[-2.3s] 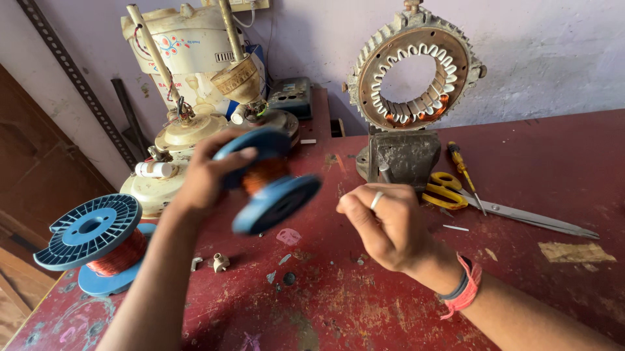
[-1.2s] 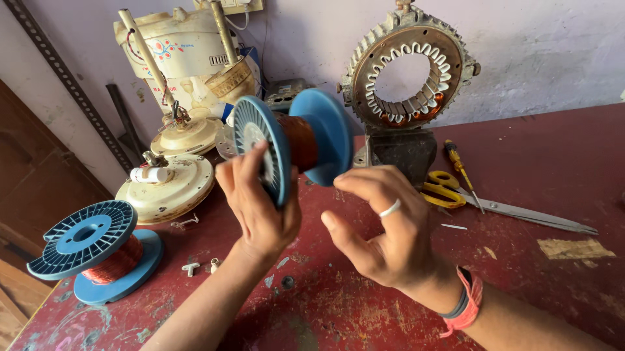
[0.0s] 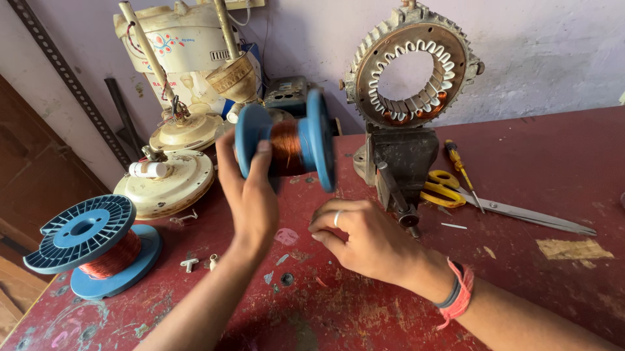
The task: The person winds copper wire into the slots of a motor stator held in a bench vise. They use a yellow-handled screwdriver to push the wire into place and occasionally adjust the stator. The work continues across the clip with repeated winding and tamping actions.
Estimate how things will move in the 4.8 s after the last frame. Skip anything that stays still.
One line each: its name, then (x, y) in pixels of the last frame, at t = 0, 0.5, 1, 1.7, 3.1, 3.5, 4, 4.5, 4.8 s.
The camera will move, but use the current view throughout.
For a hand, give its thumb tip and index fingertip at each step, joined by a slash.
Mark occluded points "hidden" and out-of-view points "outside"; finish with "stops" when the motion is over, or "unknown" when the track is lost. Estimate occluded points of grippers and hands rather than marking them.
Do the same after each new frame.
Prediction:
small blue spool of copper wire: (286, 147) (247, 149) (277, 175) (263, 175) stops
thin copper wire strand: (303, 205) (368, 182) (312, 245) (398, 114) (407, 137) (433, 160) (432, 127) (421, 117) (425, 115)
left hand: (264, 145)/(255, 132) (231, 136)/(221, 129) (286, 180)/(287, 151) (355, 93)/(370, 86) (394, 145)/(410, 133) (409, 132)/(408, 126) (408, 127)/(405, 121) (404, 123)/(399, 115) (401, 121)/(394, 118)
right hand: (314, 238)/(313, 229) (341, 266)/(344, 271) (324, 280)/(354, 276) (416, 134)/(428, 146) (413, 137)/(424, 137) (464, 121)/(466, 121) (465, 118)/(476, 128) (436, 121)/(430, 91) (444, 112)/(448, 107)

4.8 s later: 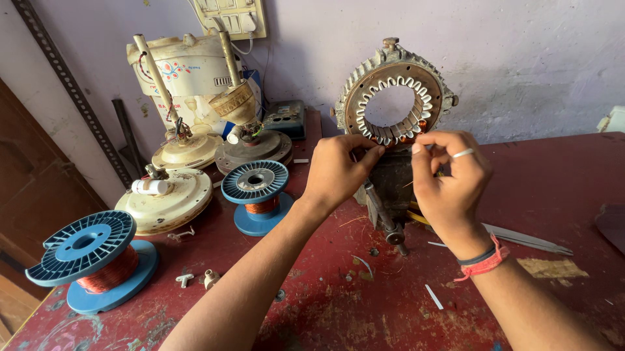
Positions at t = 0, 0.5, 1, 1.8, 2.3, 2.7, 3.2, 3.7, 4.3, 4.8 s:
thin copper wire strand: (402, 145) (400, 120) (395, 120) (374, 128) (364, 127) (368, 128) (364, 130) (394, 134) (370, 125) (367, 129)
left hand: (381, 150)/(376, 147) (352, 128)/(332, 116) (381, 141)/(348, 101) (302, 99)/(359, 101) (309, 98)/(364, 107) (315, 97)/(368, 110) (327, 94)/(361, 110) (320, 93)/(368, 106) (315, 96)/(369, 106) (315, 96)/(370, 109)
right hand: (419, 143)/(422, 139) (416, 149)/(406, 122) (406, 156)/(401, 119) (382, 158)/(380, 126) (373, 157)/(370, 125) (385, 158)/(374, 119) (369, 161)/(368, 123) (408, 136)/(407, 129) (394, 144)/(377, 121) (391, 150)/(375, 124)

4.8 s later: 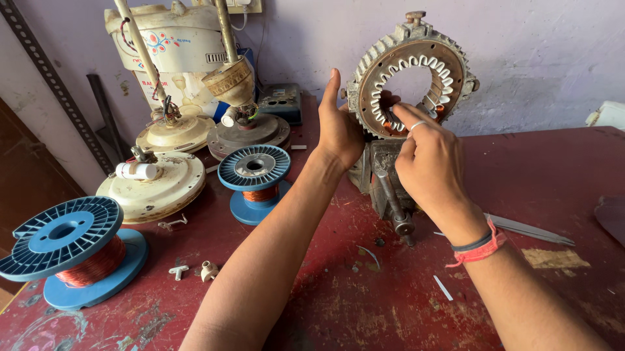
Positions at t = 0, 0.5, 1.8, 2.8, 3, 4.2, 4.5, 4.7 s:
thin copper wire strand: (390, 111) (389, 129) (401, 135) (414, 136) (417, 134) (410, 126) stops
left hand: (330, 72)/(389, 90) (332, 78)/(386, 98) (360, 122)/(377, 111) (382, 124)/(385, 97) (396, 129)/(386, 97) (395, 130)/(389, 103) stops
right hand: (415, 134)/(399, 106) (393, 131)/(397, 118) (404, 140)/(414, 126) (439, 137)/(432, 139) (438, 132)/(431, 132) (427, 134)/(416, 112) stops

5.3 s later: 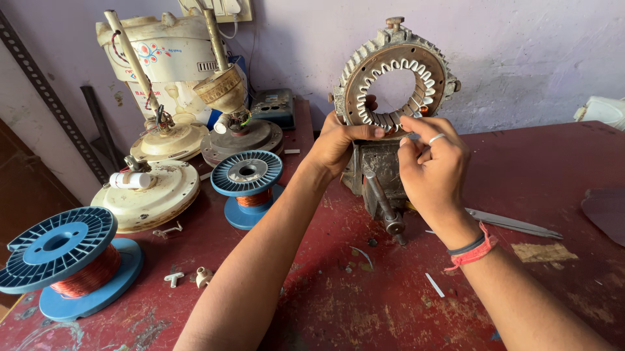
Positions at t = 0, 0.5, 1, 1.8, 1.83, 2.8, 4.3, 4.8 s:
thin copper wire strand: (396, 132) (394, 131) (396, 131) (391, 132) (391, 132) (393, 154) (397, 137) (396, 136)
left hand: (380, 133)/(378, 110) (381, 135)/(372, 109) (379, 135)/(376, 117) (381, 133)/(384, 122) (381, 132)/(384, 121) (381, 133)/(382, 121) (385, 134)/(382, 109) (384, 133)/(380, 119)
right hand: (408, 138)/(403, 117) (401, 139)/(396, 115) (406, 136)/(403, 116) (397, 142)/(394, 122) (397, 142)/(395, 122) (417, 164)/(406, 171) (402, 147)/(402, 136) (405, 149)/(403, 134)

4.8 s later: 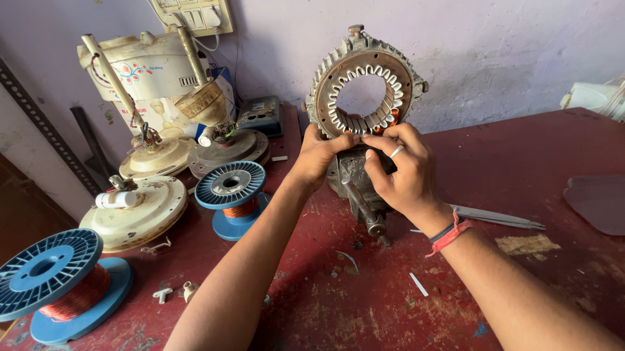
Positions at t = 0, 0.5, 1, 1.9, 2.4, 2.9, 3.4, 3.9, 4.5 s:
yellow-handled screwdriver: hidden hidden hidden hidden (421, 138) (421, 138) (421, 138) (421, 138) (418, 177)
thin copper wire strand: (361, 140) (368, 137) (371, 138) (404, 132) hidden hidden hidden hidden hidden
left hand: (354, 138)/(351, 124) (355, 135)/(344, 118) (352, 136)/(342, 117) (288, 140)/(290, 136) (332, 186)/(323, 180) (342, 186)/(323, 167) (331, 173)/(324, 169) (384, 89)/(374, 122) (337, 121)/(324, 88)
right hand: (371, 152)/(367, 138) (377, 146)/(376, 134) (384, 141)/(381, 133) (415, 136)/(411, 134) (339, 269)/(352, 269) (354, 310)/(380, 297) (345, 232)/(347, 224) (400, 54)/(384, 64) (411, 155)/(435, 157)

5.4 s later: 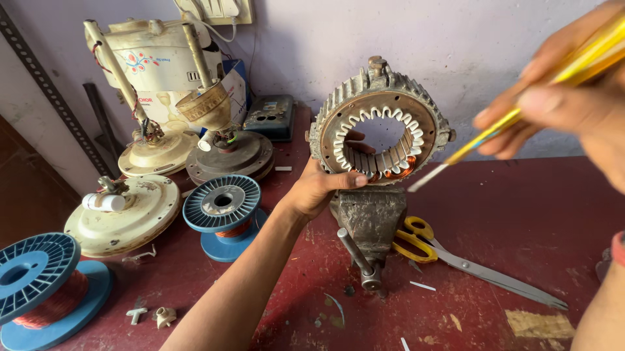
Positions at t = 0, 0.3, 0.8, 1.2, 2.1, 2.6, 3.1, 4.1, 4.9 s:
yellow-handled screwdriver: (542, 95) (496, 80) (473, 96) (462, 102) (442, 123) (477, 229) (458, 277) (431, 102) (406, 97)
left hand: (361, 182)/(361, 142) (362, 181)/(360, 141) (363, 183)/(361, 139) (362, 182)/(360, 141) (363, 184)/(362, 146) (364, 188)/(365, 156) (359, 188)/(360, 152) (353, 179)/(356, 151) (353, 181)/(357, 156)
right hand: (533, 85)/(529, 65) (456, 112)/(466, 98) (422, 128)/(446, 114) (412, 133)/(435, 119) (392, 152)/(402, 145) (395, 209)/(394, 207) (397, 224)/(388, 221) (367, 170)/(376, 164) (358, 163)/(371, 149)

